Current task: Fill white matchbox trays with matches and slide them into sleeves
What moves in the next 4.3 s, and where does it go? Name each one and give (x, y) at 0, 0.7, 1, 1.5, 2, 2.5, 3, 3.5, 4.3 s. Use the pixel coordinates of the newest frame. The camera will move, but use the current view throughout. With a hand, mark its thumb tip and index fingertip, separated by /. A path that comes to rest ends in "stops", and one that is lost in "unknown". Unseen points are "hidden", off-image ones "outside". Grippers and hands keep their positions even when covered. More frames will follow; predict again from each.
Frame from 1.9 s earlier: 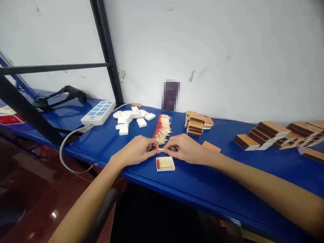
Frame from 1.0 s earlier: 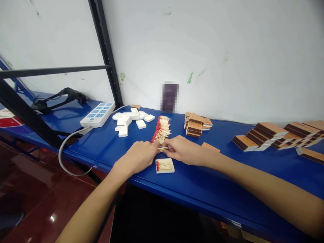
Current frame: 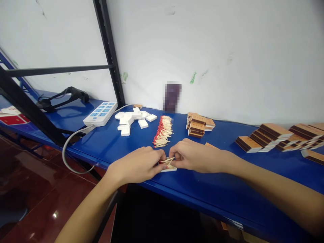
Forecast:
left hand: (167, 165)/(162, 166) (166, 170)/(166, 160) (168, 170)/(168, 160) (168, 170)/(168, 161) (168, 166)/(167, 165) (166, 160)/(166, 163) (164, 161)/(165, 163) (165, 176)/(163, 164) (158, 146)/(157, 149)
right hand: (173, 165)/(178, 167) (174, 166)/(176, 168) (172, 160)/(180, 166) (174, 162)/(173, 161) (174, 164)/(173, 164) (174, 163)/(173, 164) (173, 162)/(174, 160) (172, 161)/(173, 162) (167, 148)/(164, 148)

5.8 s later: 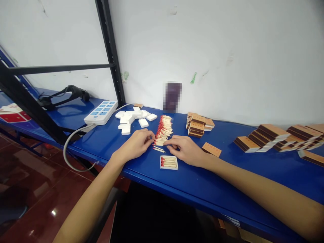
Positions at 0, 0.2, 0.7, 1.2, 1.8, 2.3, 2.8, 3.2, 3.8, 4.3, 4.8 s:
small bunch of red-tipped matches: (159, 148) (159, 148) (159, 148) (160, 148) (161, 149) (161, 149) (164, 148) (165, 149) (167, 147) stops
left hand: (153, 140)/(156, 142) (153, 141)/(155, 143) (155, 143)/(155, 145) (156, 144)/(157, 147) (159, 149)/(161, 147) (159, 147)/(159, 149) (162, 148)/(159, 149) (163, 147)/(159, 150) (164, 148)/(159, 150) (166, 148)/(160, 149) (168, 150)/(162, 152)
right hand: (169, 147)/(163, 146) (169, 146)/(163, 147) (169, 146)/(165, 147) (169, 148)/(163, 148) (169, 149)/(163, 150) (167, 148)/(163, 149) (166, 150)/(166, 152) (171, 151)/(172, 153) (170, 150)/(173, 153) (171, 149)/(175, 152) (173, 150)/(179, 154)

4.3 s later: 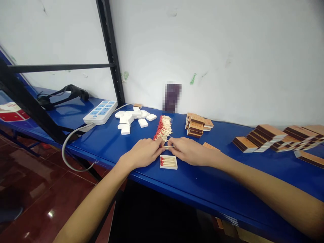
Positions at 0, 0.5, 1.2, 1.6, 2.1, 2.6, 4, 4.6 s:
brown matchbox sleeve: (212, 147) hidden hidden hidden hidden hidden (204, 157) (188, 158)
small bunch of red-tipped matches: (167, 147) (169, 148) (168, 159) (168, 159) hidden hidden hidden hidden
left hand: (165, 148)/(159, 149) (167, 150)/(161, 152) (163, 152)/(163, 155) (165, 153)/(163, 157) (171, 157)/(163, 159) (171, 160)/(164, 158) (174, 168)/(162, 156) (178, 169)/(167, 156)
right hand: (170, 148)/(174, 152) (173, 150)/(178, 153) (175, 159)/(177, 160) (174, 160)/(177, 161) (172, 159)/(175, 158) (172, 159)/(169, 155) (211, 163)/(207, 156) (187, 164)/(185, 155)

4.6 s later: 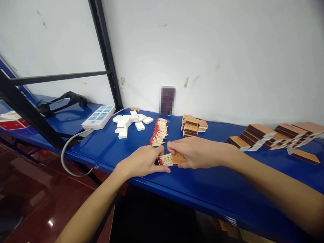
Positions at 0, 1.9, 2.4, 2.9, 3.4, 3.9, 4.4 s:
brown matchbox sleeve: (179, 159) (234, 135) (232, 133) (234, 134) (237, 136) stops
white matchbox tray: (140, 126) (140, 126) (140, 126) (140, 126) (139, 125) (154, 166) (159, 164)
brown matchbox sleeve: hidden (190, 126) (190, 126) (190, 126) (190, 125) (192, 135) (194, 147)
right hand: (180, 165)/(178, 157) (235, 141)/(237, 142) (233, 137)/(233, 139) (208, 135)/(206, 128) (190, 132)/(186, 129) (184, 152)/(180, 150) (167, 145)/(164, 145)

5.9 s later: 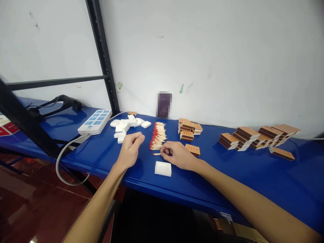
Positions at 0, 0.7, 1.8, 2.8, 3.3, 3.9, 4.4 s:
left hand: (143, 135)/(136, 146) (150, 151)/(153, 151) (149, 152)/(154, 149) (150, 152)/(151, 151) (149, 152)/(149, 152) (150, 152)/(154, 151) (149, 149)/(152, 149)
right hand: (164, 155)/(163, 157) (162, 155)/(162, 157) (162, 152)/(159, 152) (162, 152)/(157, 152) (162, 152)/(157, 154) (164, 151)/(156, 152) (163, 151)/(156, 151)

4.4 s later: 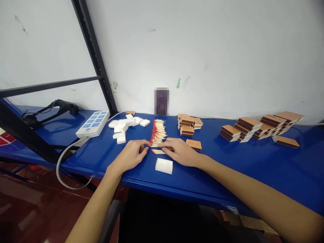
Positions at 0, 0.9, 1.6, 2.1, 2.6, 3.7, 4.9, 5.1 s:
left hand: (149, 148)/(152, 146) (150, 150)/(153, 150) (148, 149)/(154, 146) (149, 150)/(154, 149) (157, 154)/(153, 152) (157, 152)/(154, 155) (160, 151)/(156, 155) (156, 152)/(157, 154)
right hand: (163, 148)/(157, 148) (163, 148)/(157, 147) (163, 148)/(158, 148) (163, 148)/(157, 148) (162, 152)/(159, 152) (163, 153)/(162, 155) (164, 152)/(166, 154) (164, 152)/(167, 154)

